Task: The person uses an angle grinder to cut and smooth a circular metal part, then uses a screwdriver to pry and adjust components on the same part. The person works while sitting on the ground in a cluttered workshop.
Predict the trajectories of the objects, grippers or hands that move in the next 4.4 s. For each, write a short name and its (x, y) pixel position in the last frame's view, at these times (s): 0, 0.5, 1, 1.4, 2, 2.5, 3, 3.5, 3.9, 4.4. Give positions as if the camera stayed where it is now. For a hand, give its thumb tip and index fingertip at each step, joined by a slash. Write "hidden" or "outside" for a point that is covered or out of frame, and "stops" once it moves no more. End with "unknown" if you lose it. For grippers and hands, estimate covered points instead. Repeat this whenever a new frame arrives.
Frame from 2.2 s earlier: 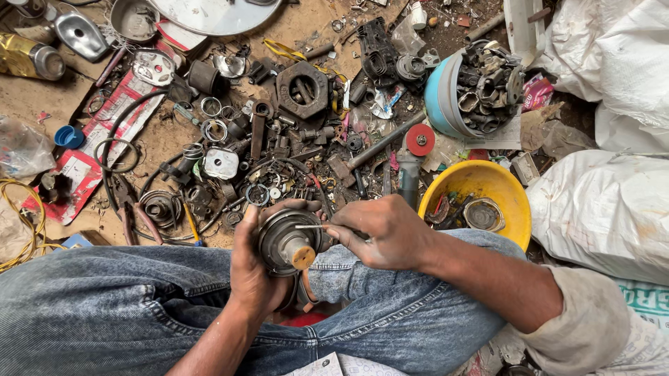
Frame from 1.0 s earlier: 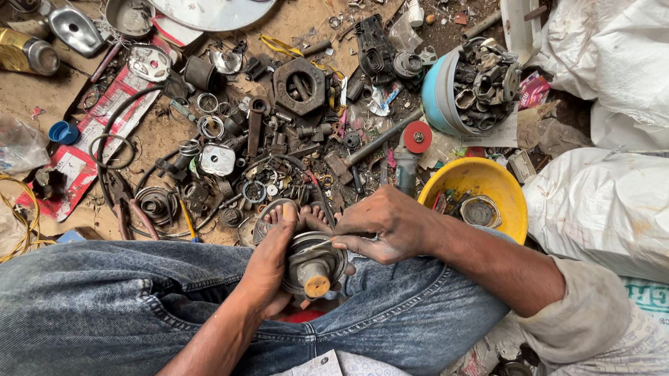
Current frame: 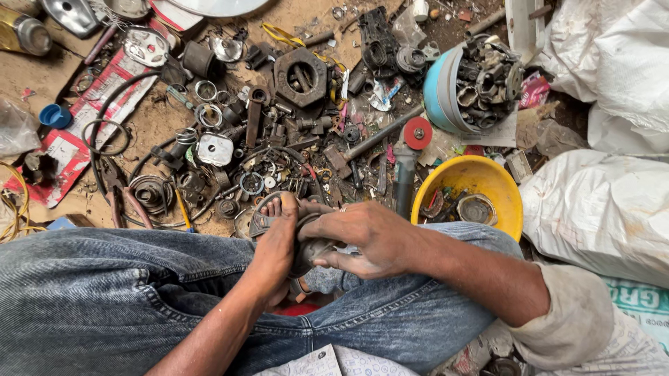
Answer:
round metal pulley with orange-tipped shaft: (311, 245) (307, 243) (308, 243) (304, 245) (308, 230) (244, 206) (307, 229) (311, 229) (316, 231) (316, 237)
black rubber ring: hidden hidden hidden hidden (315, 237) (352, 227) (365, 132) (370, 102) stops
small screwdriver: (322, 253) (312, 259) (338, 285) (352, 285) hidden hidden hidden hidden hidden hidden
left hand: (285, 202)/(323, 212) (276, 197)/(321, 209) (298, 199)/(327, 214) (286, 196)/(321, 207) (289, 201)/(329, 198) (210, 184)/(242, 175) (250, 201)/(317, 188) (273, 234)/(313, 186) (279, 231)/(315, 191) (266, 206)/(322, 209)
right hand: (326, 259)/(309, 238) (330, 247)/(307, 238) (339, 267)/(323, 257) (341, 265)/(331, 255) (343, 225)/(333, 215) (380, 214)/(371, 201) (340, 250)/(327, 198) (339, 254)/(323, 215) (333, 258)/(319, 211) (334, 258)/(314, 211)

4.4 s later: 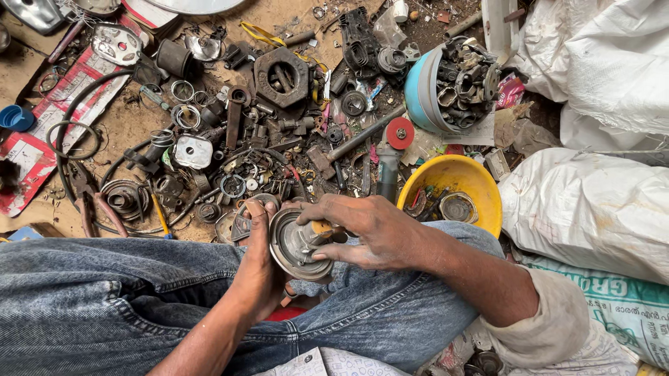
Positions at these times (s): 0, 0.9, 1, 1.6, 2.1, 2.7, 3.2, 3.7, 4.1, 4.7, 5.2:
round metal pulley with orange-tipped shaft: (303, 242) (309, 216) (308, 218) (317, 210) (287, 101) (301, 62) (304, 62) (304, 62) (304, 62) (304, 62) (301, 68)
angle grinder with red disc: (389, 160) (389, 160) (389, 160) (389, 160) (389, 160) (399, 154) (415, 142) (432, 105) (422, 95) (372, 109) (353, 110)
small screwdriver: hidden hidden hidden hidden (348, 179) (362, 192) stops
left hand: (251, 211)/(309, 213) (338, 268)/(289, 178) (342, 268)/(288, 176) (329, 240)/(306, 170) (295, 117)/(286, 88) (297, 89)/(294, 47) (379, 199)/(376, 161) (400, 176)/(390, 133) (387, 171)/(382, 124) (292, 101)/(287, 43) (292, 101)/(294, 50)
right hand: (321, 263)/(301, 216) (336, 226)/(315, 194) (336, 228)/(313, 196) (343, 216)/(325, 184) (349, 181)/(348, 168) (387, 164)/(415, 150) (401, 153)/(411, 142) (425, 107)/(416, 101) (410, 98)/(407, 88) (362, 124)/(382, 90) (350, 128)/(364, 95)

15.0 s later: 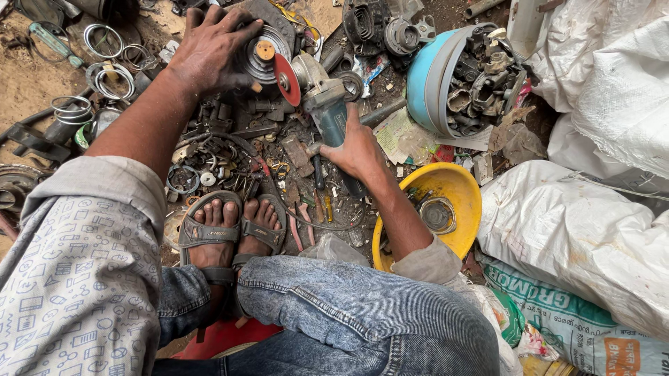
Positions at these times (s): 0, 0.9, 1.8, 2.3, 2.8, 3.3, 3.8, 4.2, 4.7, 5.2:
angle grinder with red disc: (326, 106) (326, 108) (369, 144) (361, 134) (340, 111) (331, 103) stops
left hand: (250, 95)/(259, 22) (250, 93)/(260, 21) (277, 101)/(232, 19) (259, 87)/(241, 21) (252, 88)/(257, 22) (254, 90)/(258, 19) (262, 97)/(255, 23) stops
right hand: (324, 150)/(350, 102) (323, 150)/(349, 99) (349, 171)/(370, 145) (340, 168)/(366, 135) (324, 151)/(346, 115) (319, 145)/(343, 104) (317, 144)/(339, 105) (317, 144)/(338, 105) (316, 143)/(340, 103) (317, 142)/(346, 102)

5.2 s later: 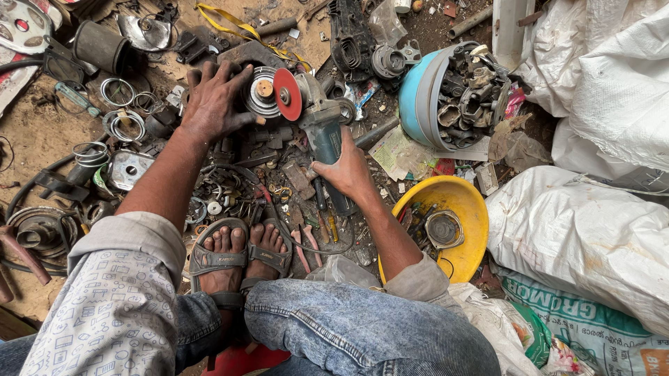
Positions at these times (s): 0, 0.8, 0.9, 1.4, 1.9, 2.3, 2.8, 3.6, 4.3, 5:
angle grinder with red disc: (322, 129) (321, 129) (320, 129) (339, 139) (407, 165) (404, 178) (388, 190) (381, 185) stops
left hand: (258, 129)/(250, 67) (253, 125)/(249, 66) (252, 126)/(249, 67) (256, 126)/(249, 59) (359, 257)/(386, 244) (354, 259)/(373, 252) (334, 242)/(340, 217) (269, 156)/(256, 136) (302, 117)/(236, 63) (290, 124)/(240, 60)
right hand: (315, 167)/(340, 127) (314, 166)/(340, 126) (314, 165)/(339, 126) (324, 173)/(342, 139) (388, 191)/(390, 174) (391, 201)/(384, 183) (366, 199)/(388, 184) (362, 189)/(384, 186) (362, 198)/(398, 189) (351, 209)/(387, 194)

